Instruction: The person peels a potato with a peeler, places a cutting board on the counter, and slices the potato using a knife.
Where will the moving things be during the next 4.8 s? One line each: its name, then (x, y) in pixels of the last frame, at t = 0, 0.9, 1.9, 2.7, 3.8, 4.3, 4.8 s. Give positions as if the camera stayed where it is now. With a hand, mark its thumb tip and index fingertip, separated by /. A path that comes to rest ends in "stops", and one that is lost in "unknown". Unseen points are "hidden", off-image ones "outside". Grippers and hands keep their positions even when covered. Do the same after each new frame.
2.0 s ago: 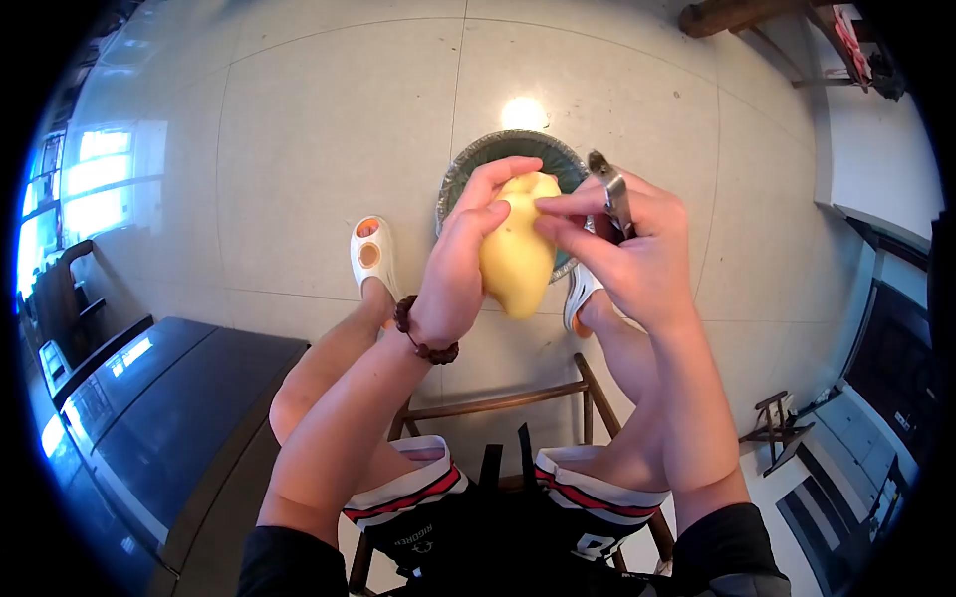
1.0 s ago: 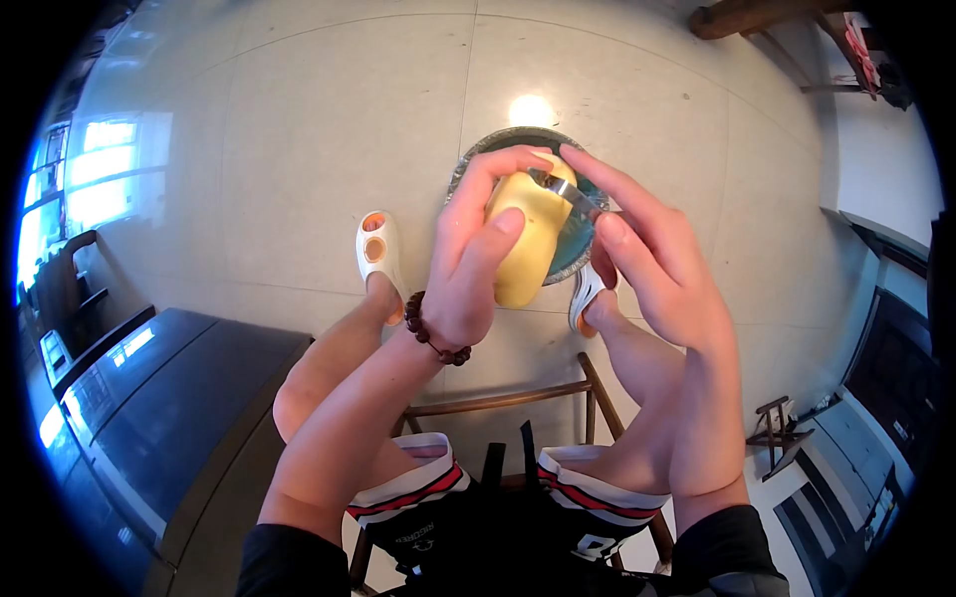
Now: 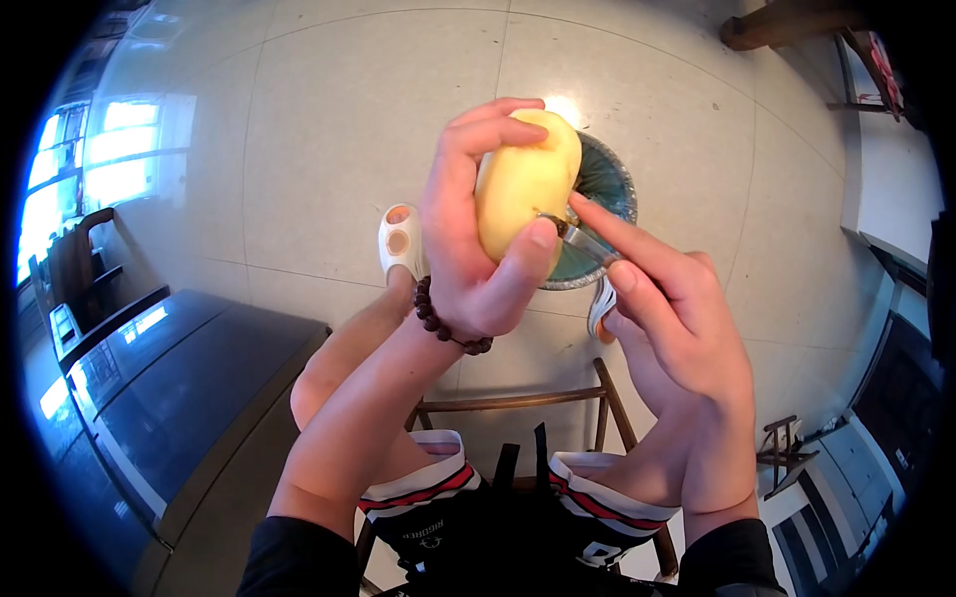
metal vegetable peeler: (596, 251) (598, 256) (601, 261) (600, 263) (584, 256) (584, 252) (621, 216)
left hand: (542, 223)/(529, 127) (544, 221)/(530, 134) (550, 227)/(529, 131) (550, 229)/(531, 130) (531, 216)/(512, 132) (535, 216)/(512, 131) (531, 206)/(512, 121)
right hand: (609, 269)/(582, 206) (615, 271)/(573, 231) (617, 276)/(574, 232) (616, 276)/(575, 238) (595, 272)/(561, 230) (606, 269)/(576, 219) (612, 253)/(603, 205)

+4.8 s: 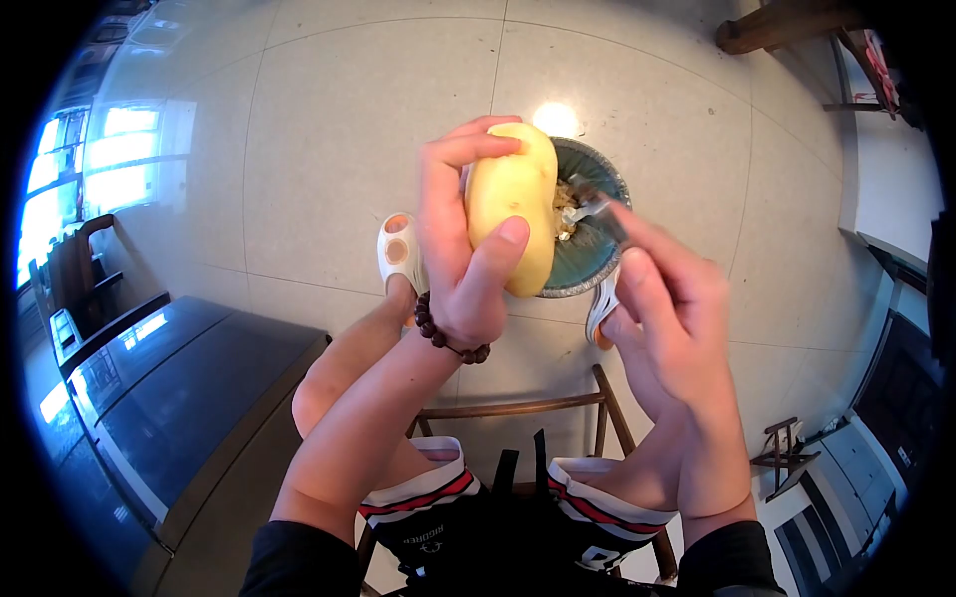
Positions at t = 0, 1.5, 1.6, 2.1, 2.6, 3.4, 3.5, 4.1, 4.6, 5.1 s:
peeled yellow potato: (512, 206) (489, 189) (499, 188) (576, 200) (574, 199) (606, 284) (608, 293) (566, 220) (537, 197) (571, 181)
metal vegetable peeler: (611, 227) (637, 158) (663, 151) (670, 132) (680, 139) (739, 236) (754, 242) (720, 189) (641, 182) (674, 145)
left hand: (521, 221)/(503, 136) (436, 143)/(518, 120) (447, 144)/(532, 120) (580, 172)/(588, 121) (610, 228)/(592, 126) (612, 297)/(638, 222) (610, 304)/(654, 236) (596, 268)/(581, 167) (490, 146)/(570, 139) (527, 133)/(580, 129)
right hand: (603, 263)/(594, 216) (600, 206)/(598, 190) (609, 197)/(607, 171) (604, 154)/(610, 128) (632, 156)/(614, 154) (632, 297)/(645, 203) (649, 282)/(657, 211) (668, 223)/(670, 220) (637, 239)/(643, 222) (617, 183)/(616, 138)

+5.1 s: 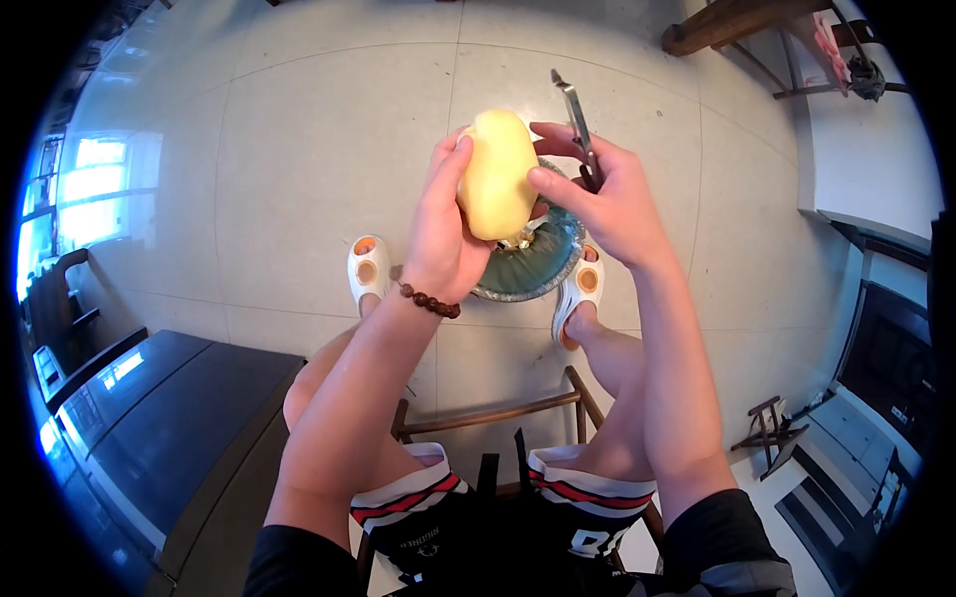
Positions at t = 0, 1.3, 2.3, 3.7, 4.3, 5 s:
peeled yellow potato: (497, 175) (494, 162) (482, 161) (519, 165) (481, 163) (457, 183)
metal vegetable peeler: (581, 133) (586, 141) (558, 142) (565, 143) (603, 115) (543, 205)
left hand: (458, 139)/(505, 132) (499, 205)/(480, 104) (478, 157)/(484, 121) (501, 166)/(502, 120) (524, 175)/(475, 121) (479, 184)/(465, 135)
right hand: (531, 169)/(534, 135) (547, 211)/(531, 130) (505, 200)/(515, 137) (548, 146)/(536, 190) (590, 127)/(554, 146) (550, 225)/(518, 198)

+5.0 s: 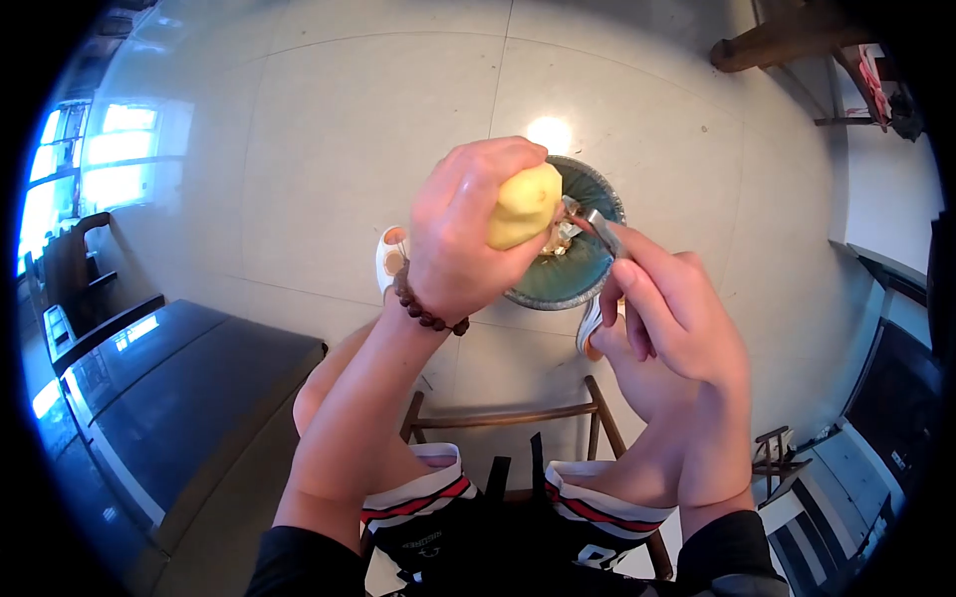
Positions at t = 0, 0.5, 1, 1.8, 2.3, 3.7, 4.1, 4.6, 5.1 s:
peeled yellow potato: (520, 203) (517, 211) (519, 215) (529, 220) (535, 224) (562, 254) (554, 254) (562, 260) (564, 260)
metal vegetable peeler: (609, 239) (594, 263) (594, 267) (590, 255) (596, 259) (686, 190) (674, 194) stops
left hand: (541, 204)/(537, 154) (543, 203)/(535, 161) (543, 204)/(538, 168) (557, 218)/(550, 178) (560, 234)/(561, 181) (595, 270)/(589, 217) (591, 272)/(583, 216) (597, 283)/(589, 223) (604, 291)/(591, 227)
right hand: (616, 263)/(582, 226) (599, 289)/(577, 276) (607, 292)/(581, 304) (601, 276)/(567, 282) (604, 285)/(605, 304) (632, 224)/(636, 220) (620, 243)/(622, 234) (606, 258)/(612, 237) (639, 233)/(617, 206)

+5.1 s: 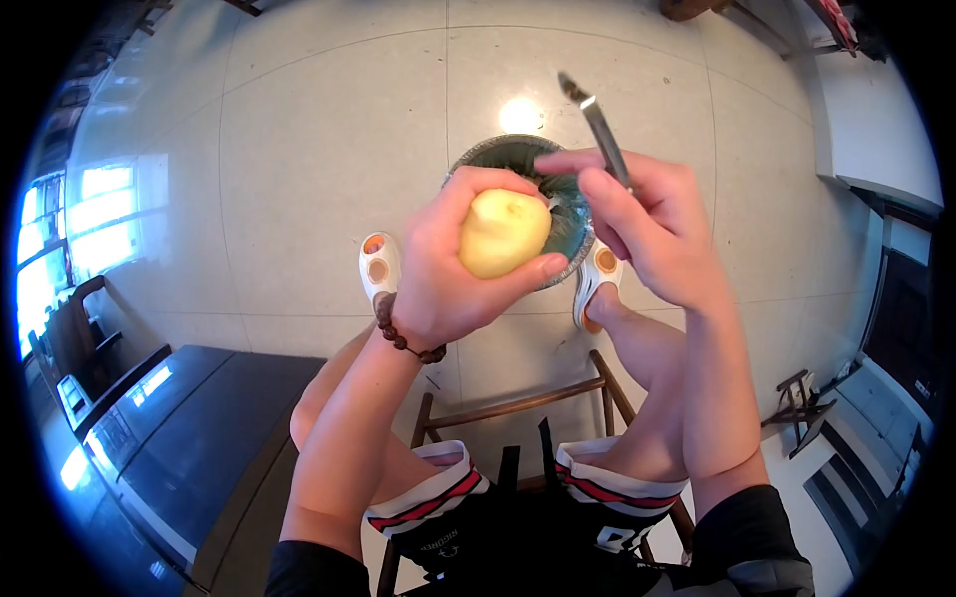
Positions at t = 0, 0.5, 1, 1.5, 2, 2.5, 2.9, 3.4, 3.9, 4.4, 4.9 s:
peeled yellow potato: (502, 233) (508, 256) (502, 261) (489, 262) (495, 265) (501, 261) (500, 262) (503, 260) (493, 243) (499, 221) (505, 227)
metal vegetable peeler: (605, 142) (553, 219) (545, 237) (531, 237) (537, 240) (541, 239) (541, 239) (550, 225) (577, 154) (551, 176) (536, 214)
left hand: (552, 257)/(524, 193) (486, 208)/(524, 199) (483, 205)/(531, 214) (474, 206)/(520, 217) (478, 208)/(523, 216) (485, 207)/(529, 215) (484, 207)/(529, 219) (482, 201)/(527, 217) (459, 187)/(499, 178) (534, 241)/(496, 148) (473, 186)/(503, 150)
right hand: (570, 187)/(548, 165) (571, 212)/(514, 192) (559, 227)/(507, 203) (545, 225)/(497, 203) (558, 228)/(502, 208) (559, 230)/(506, 203) (561, 229)/(510, 206) (567, 224)/(519, 202) (557, 172)/(532, 186) (568, 178)/(525, 154) (551, 203)/(518, 143)

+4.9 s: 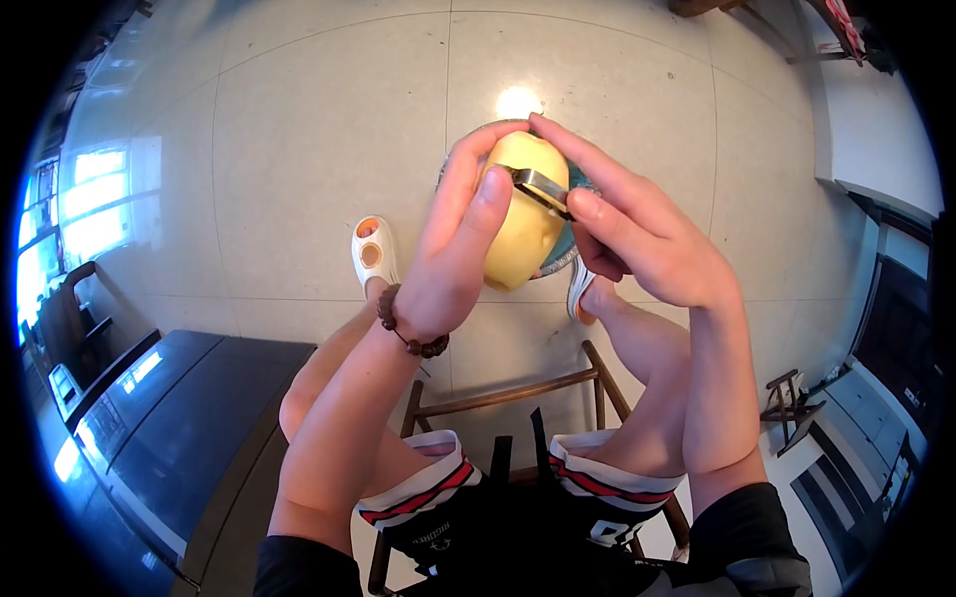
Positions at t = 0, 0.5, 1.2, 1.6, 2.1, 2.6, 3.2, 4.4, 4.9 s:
peeled yellow potato: (523, 210) (524, 211) (522, 214) (523, 212) (523, 208) (522, 208) (509, 210) (514, 185) (514, 186)
metal vegetable peeler: (556, 199) (550, 198) (551, 195) (549, 195) (546, 198) (543, 197) (567, 165) (544, 200) (542, 199)
left hand: (494, 166)/(522, 132) (496, 166)/(520, 132) (494, 159)/(521, 135) (495, 161)/(521, 134) (482, 160)/(516, 127) (496, 169)/(517, 128) (481, 149)/(504, 133) (482, 147)/(500, 104) (480, 154)/(501, 109)
right hand: (575, 188)/(539, 125) (571, 191)/(539, 123) (569, 190)/(534, 127) (568, 193)/(537, 127) (566, 198)/(543, 132) (561, 200)/(541, 138) (582, 174)/(550, 140) (558, 197)/(544, 137) (555, 206)/(549, 141)

